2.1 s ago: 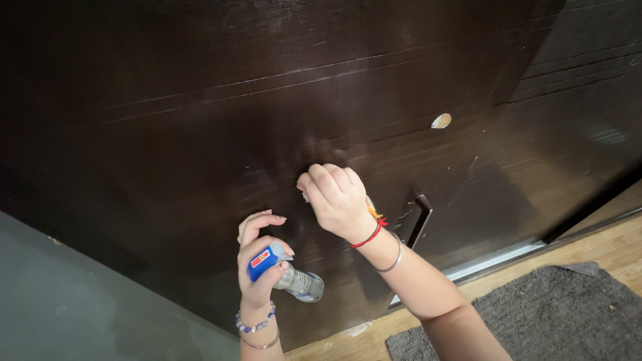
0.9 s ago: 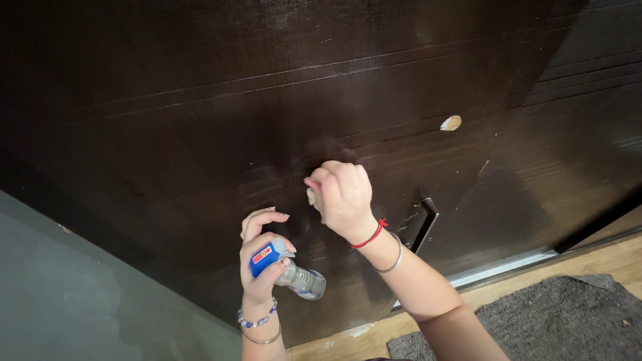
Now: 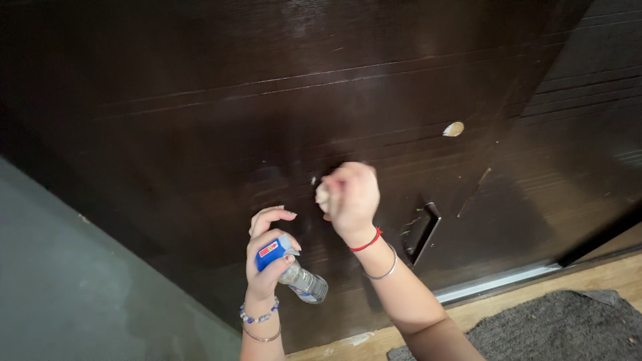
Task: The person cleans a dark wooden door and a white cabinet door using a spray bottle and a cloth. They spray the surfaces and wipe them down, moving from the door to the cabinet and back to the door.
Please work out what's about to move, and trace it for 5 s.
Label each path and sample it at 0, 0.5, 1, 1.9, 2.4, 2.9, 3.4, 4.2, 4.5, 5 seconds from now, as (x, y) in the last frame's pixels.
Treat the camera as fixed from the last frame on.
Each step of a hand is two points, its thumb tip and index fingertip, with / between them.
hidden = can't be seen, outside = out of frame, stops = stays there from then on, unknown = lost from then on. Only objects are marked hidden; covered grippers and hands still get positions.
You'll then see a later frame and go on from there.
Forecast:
clear spray bottle with blue nozzle: (293, 274) (298, 275) (300, 274) (365, 280) (406, 288) (405, 281) (403, 264) (377, 268) (361, 277) (285, 316)
beige cloth with orange trim: (325, 198) (324, 205) (320, 196) (435, 243) (460, 298) (467, 298) (450, 297) (483, 214) (415, 158) (352, 147)
left hand: (290, 267)/(295, 253) (296, 268)/(301, 253) (294, 268)/(300, 252) (369, 274)/(374, 262) (418, 270)/(424, 267) (415, 268)/(419, 264) (425, 256)/(418, 247) (396, 260)/(389, 251) (376, 265)/(373, 257) (293, 298)/(292, 294)
right hand: (328, 173)/(336, 174) (309, 185)/(311, 179) (318, 175)/(324, 176) (430, 207)/(443, 209) (443, 260)/(458, 259) (448, 266)/(468, 256) (434, 269)/(445, 252) (501, 215)/(505, 217) (378, 178)/(399, 154) (314, 197)/(364, 156)

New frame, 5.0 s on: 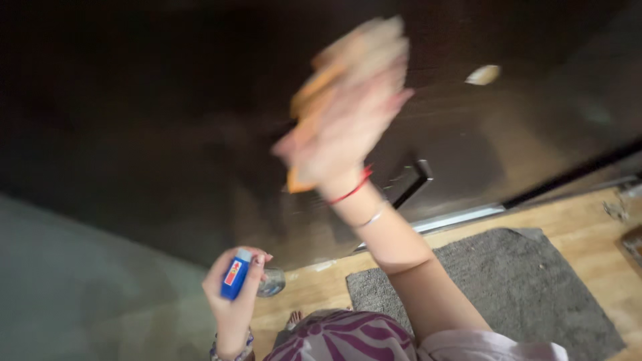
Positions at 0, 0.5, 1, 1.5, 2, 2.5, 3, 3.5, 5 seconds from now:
clear spray bottle with blue nozzle: (251, 278) (195, 310) (185, 312) (200, 354) outside outside outside (164, 343) (242, 290)
beige cloth with orange trim: (339, 80) (334, 121) (320, 165) (279, 210) (44, 199) (126, 212) (138, 247) (212, 184) (341, 213)
left hand: (260, 258)/(259, 254) (199, 290)/(194, 285) (191, 289)/(188, 285) (198, 330)/(197, 323) (159, 360)/(154, 354) outside/(157, 357) (155, 357)/(149, 350) (167, 323)/(164, 317) (243, 282)/(247, 276)
right hand: (285, 144)/(355, 96) (301, 148)/(361, 130) (295, 175)/(338, 156) (267, 226)/(272, 204) (51, 236)/(25, 194) (118, 244)/(117, 213) (152, 259)/(138, 249) (217, 196)/(213, 183) (318, 215)/(347, 207)

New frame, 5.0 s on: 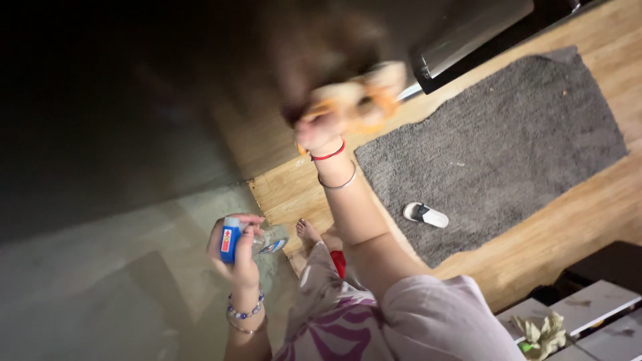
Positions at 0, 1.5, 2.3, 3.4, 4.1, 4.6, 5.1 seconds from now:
clear spray bottle with blue nozzle: (251, 240) (321, 199) (312, 204) (218, 231) (232, 268) (232, 213) (219, 240)
beige cloth with orange trim: (356, 100) (380, 111) (351, 128) (323, 137) (310, 143) (306, 141) (254, 169)
left hand: (249, 230)/(252, 221) (326, 193)/(328, 184) (314, 196)/(314, 192) (224, 220)/(221, 214) (236, 260)/(229, 254) (234, 203)/(230, 198) (221, 232)/(214, 228)
right hand: (322, 110)/(363, 89) (369, 111)/(367, 107) (370, 117)/(349, 105) (357, 121)/(343, 103) (362, 111)/(343, 92) (353, 117)/(322, 110) (298, 114)/(275, 106)

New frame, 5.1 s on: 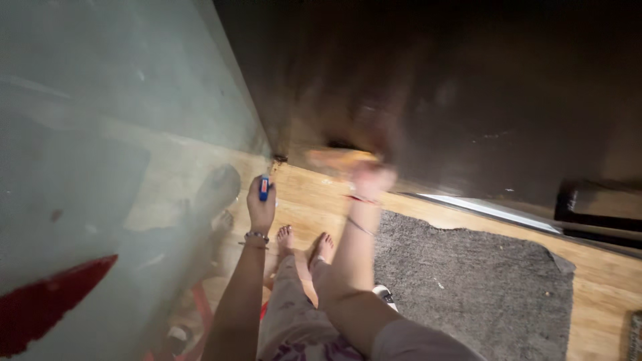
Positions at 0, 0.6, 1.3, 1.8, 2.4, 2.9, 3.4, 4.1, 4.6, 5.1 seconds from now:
clear spray bottle with blue nozzle: (264, 189) (274, 209) (273, 221) (300, 202) (371, 235) (397, 245) (418, 232) (385, 218) (339, 257) (278, 254)
beige cloth with orange trim: (343, 160) (326, 169) (300, 154) (315, 109) hidden (564, 78) hidden outside (615, 119) (305, 80)
left hand: (271, 184)/(268, 176) (279, 204)/(278, 197) (279, 216)/(278, 210) (305, 196)/(306, 189) (374, 220)/(382, 213) (407, 234)/(421, 224) (437, 209)/(444, 203) (403, 178)/(404, 183) (353, 216)/(356, 216) (280, 223)/(279, 219)
right hand: (424, 152)/(401, 132) (293, 187)/(289, 157) (275, 179)/(269, 159) (310, 112)/(306, 90) unknown

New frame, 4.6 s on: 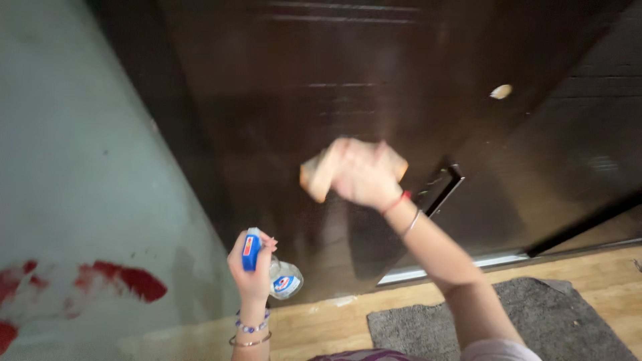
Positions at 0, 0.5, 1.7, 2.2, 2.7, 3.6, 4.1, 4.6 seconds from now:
clear spray bottle with blue nozzle: (270, 268) (241, 287) (349, 282) (500, 330) outside outside outside hidden
beige cloth with orange trim: (346, 166) (234, 205) (417, 274) (555, 350) outside outside outside hidden
left hand: (267, 244)/(268, 243) (237, 268)/(236, 266) (364, 262)/(365, 255) (526, 340)/(518, 324) outside outside outside unknown
right hand: (334, 176)/(339, 153) (252, 203)/(220, 194) (440, 257)/(417, 232) outside/(561, 348) outside outside outside unknown

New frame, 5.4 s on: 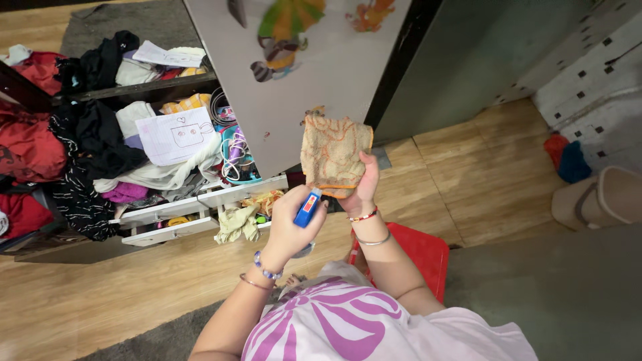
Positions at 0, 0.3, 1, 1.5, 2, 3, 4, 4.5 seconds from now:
clear spray bottle with blue nozzle: (306, 219) (298, 202) (303, 155) (263, 100) (256, 81) outside hidden hidden
beige cloth with orange trim: (335, 154) (326, 140) (322, 110) (335, 2) outside hidden hidden hidden
left hand: (326, 206)/(315, 205) (318, 188)/(309, 181) (310, 144)/(307, 136) (267, 67)/(262, 59) (256, 46)/(248, 31) unknown
right hand: (363, 152)/(343, 130) (354, 136)/(335, 111) (350, 99)/(323, 89) outside outside unknown

